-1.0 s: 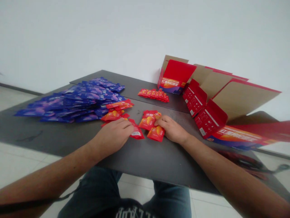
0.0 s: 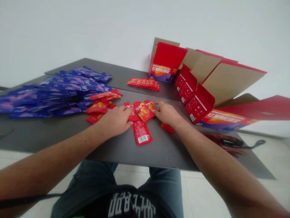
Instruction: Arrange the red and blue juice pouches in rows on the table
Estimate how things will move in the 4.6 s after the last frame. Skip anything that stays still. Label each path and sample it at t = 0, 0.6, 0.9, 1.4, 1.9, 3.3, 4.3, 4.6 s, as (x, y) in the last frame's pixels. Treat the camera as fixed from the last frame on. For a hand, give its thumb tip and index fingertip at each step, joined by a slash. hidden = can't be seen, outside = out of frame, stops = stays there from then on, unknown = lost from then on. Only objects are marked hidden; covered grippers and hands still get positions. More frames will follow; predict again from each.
red juice pouch: (150, 108) (146, 105) (145, 105) (145, 104) (149, 110) (157, 96) (165, 88) (163, 88)
red juice pouch: (143, 111) (135, 111) (136, 110) (133, 107) (134, 110) (139, 104) stops
red juice pouch: (132, 113) (129, 106) (131, 107) (130, 104) (130, 110) hidden hidden hidden
left hand: (130, 120)/(131, 111) (131, 119)/(131, 110) (137, 123)/(134, 111) (136, 117)/(132, 107) (136, 119)/(134, 104) (136, 114)/(138, 102) (135, 116)/(139, 103) (135, 116)/(138, 104)
right hand: (153, 111)/(155, 103) (142, 112)/(141, 115) (143, 112)/(138, 113) (139, 112)/(139, 112) (150, 109)/(153, 103) (161, 95)/(158, 91) (164, 87)/(166, 89) (162, 87)/(165, 88)

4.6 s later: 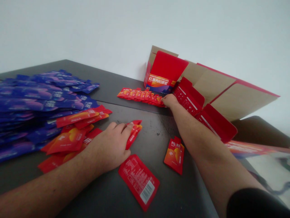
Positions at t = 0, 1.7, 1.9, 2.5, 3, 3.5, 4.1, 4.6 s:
red juice pouch: (175, 156) (174, 105) (171, 104) (165, 103) (160, 101) (157, 101) (154, 102) (154, 102)
left hand: (127, 146)/(132, 125) (126, 144)/(132, 130) (126, 145)/(132, 130) (125, 145)/(131, 129) (125, 145)/(132, 129) (126, 145)/(133, 128) (134, 147)/(135, 130) unknown
right hand: (160, 100)/(162, 101) (173, 101)/(176, 100) unknown

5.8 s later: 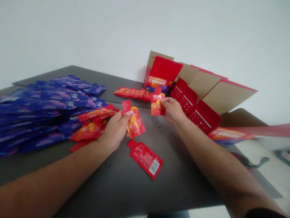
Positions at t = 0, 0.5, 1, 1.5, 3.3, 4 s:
red juice pouch with barcode: (146, 159) (146, 159) (146, 159) (146, 159) (146, 159) (139, 157)
red juice pouch: (134, 122) (137, 121) (138, 122) (136, 119) (165, 102) (161, 105)
left hand: (131, 112)/(130, 119) (134, 116)/(132, 124) (135, 117)/(133, 125) (133, 111)/(132, 117) (138, 120)/(135, 118) (136, 120)/(136, 116)

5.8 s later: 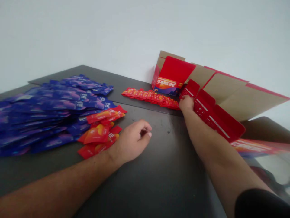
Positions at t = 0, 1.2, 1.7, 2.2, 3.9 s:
red juice pouch: (114, 115) (146, 123) (148, 123) (147, 117) (181, 106)
red juice pouch: (101, 116) hidden (139, 130) (138, 127) (139, 133)
left hand: (149, 133)/(150, 132) (138, 116)/(137, 106) (148, 124)/(143, 118) (142, 122)/(139, 118) (145, 127)/(142, 123)

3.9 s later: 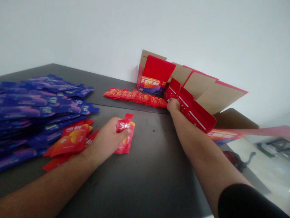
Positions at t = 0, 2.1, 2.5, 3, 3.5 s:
red juice pouch: (68, 140) (68, 140) (68, 140) (70, 142) (108, 124)
left hand: (129, 129)/(126, 125) (131, 128)/(129, 123) (145, 162)/(139, 163) (146, 166)/(137, 165) (143, 161)/(136, 162)

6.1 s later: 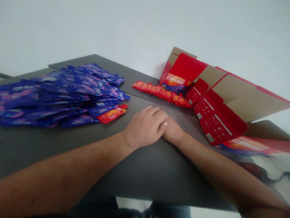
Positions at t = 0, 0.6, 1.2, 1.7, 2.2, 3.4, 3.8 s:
red juice pouch: hidden (159, 113) (175, 91) (172, 96) hidden hidden hidden
red juice pouch: (112, 114) (112, 114) (112, 114) (112, 114) (112, 114) (155, 111) (162, 96)
left hand: (163, 122)/(163, 121) (153, 109)/(150, 111) (153, 113)/(151, 111) (156, 116)/(154, 115) (159, 142)/(156, 141) (150, 107)/(151, 108) (150, 108)/(149, 108)
right hand: (143, 128)/(136, 120) (163, 114)/(161, 109) (175, 92)/(174, 95) (171, 92)/(172, 95) (127, 114)/(122, 108) (165, 104)/(166, 103) (165, 93)/(166, 98)

